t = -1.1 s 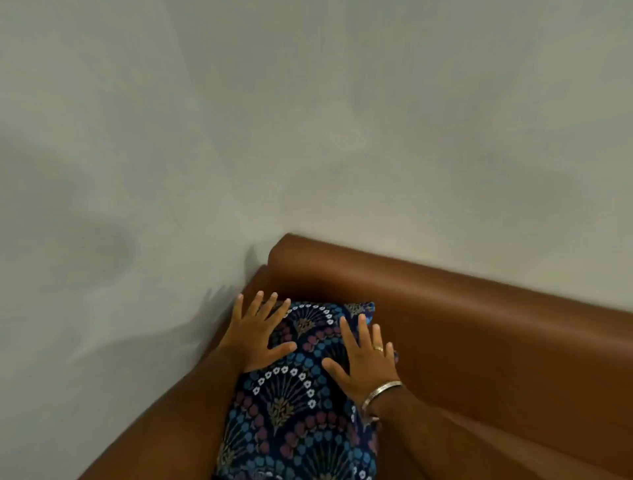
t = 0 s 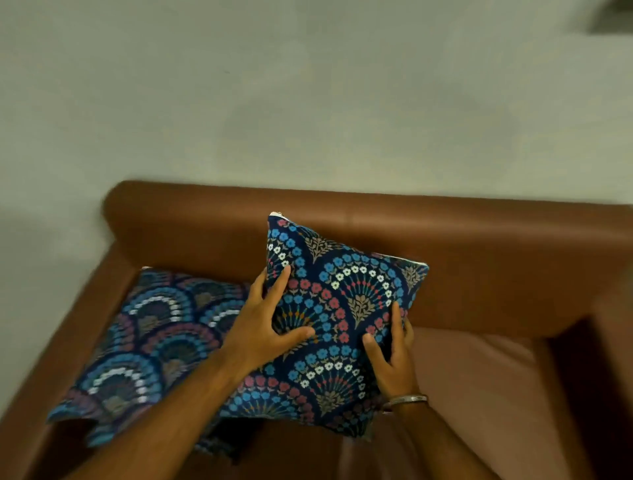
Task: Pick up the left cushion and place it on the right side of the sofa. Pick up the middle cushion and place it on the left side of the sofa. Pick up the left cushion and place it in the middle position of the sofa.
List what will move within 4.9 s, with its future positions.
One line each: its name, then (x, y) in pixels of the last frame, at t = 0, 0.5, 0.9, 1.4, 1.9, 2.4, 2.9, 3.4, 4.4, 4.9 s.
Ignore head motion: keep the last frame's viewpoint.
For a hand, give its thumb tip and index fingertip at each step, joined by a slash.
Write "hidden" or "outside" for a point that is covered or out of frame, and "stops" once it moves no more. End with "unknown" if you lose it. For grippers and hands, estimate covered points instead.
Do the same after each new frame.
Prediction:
blue fan-patterned cushion: (331, 332) (511, 350) (535, 368) stops
blue fan-patterned cushion: (158, 351) (158, 351) (158, 351) (141, 334) (172, 342) (390, 306) (371, 312) stops
blue fan-patterned cushion: (213, 440) (213, 440) (213, 440) (213, 440) (213, 440) (213, 440) (198, 357) (178, 348) (189, 302) (214, 319)
left hand: (314, 331)/(288, 266) (513, 370)/(542, 327) (342, 336)/(349, 300) (168, 320)/(167, 290) (165, 303)/(149, 280) (358, 322)/(316, 274) (209, 323)/(196, 303) (157, 299)/(161, 305) (110, 277)/(117, 279) (442, 400)/(437, 369)
right hand: (363, 331)/(394, 300) (576, 366)/(625, 335) (384, 386)/(406, 347) (180, 334)/(217, 308) (222, 335)/(253, 320) (412, 344)/(439, 311) (254, 371)/(289, 347) (211, 356)/(230, 342) (219, 315)/(242, 295) (492, 394)/(527, 369)

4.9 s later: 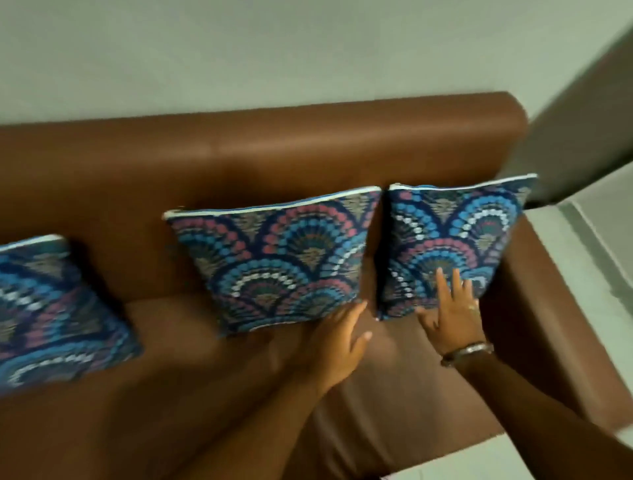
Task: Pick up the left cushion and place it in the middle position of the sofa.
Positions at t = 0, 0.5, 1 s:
blue fan-patterned cushion: (450, 242) (469, 239) (471, 234)
left hand: (370, 331)/(360, 301) (446, 247)/(413, 233) (378, 300)/(369, 291)
right hand: (414, 309)/(440, 274) (497, 233)/(512, 227) (436, 265)/(457, 242)

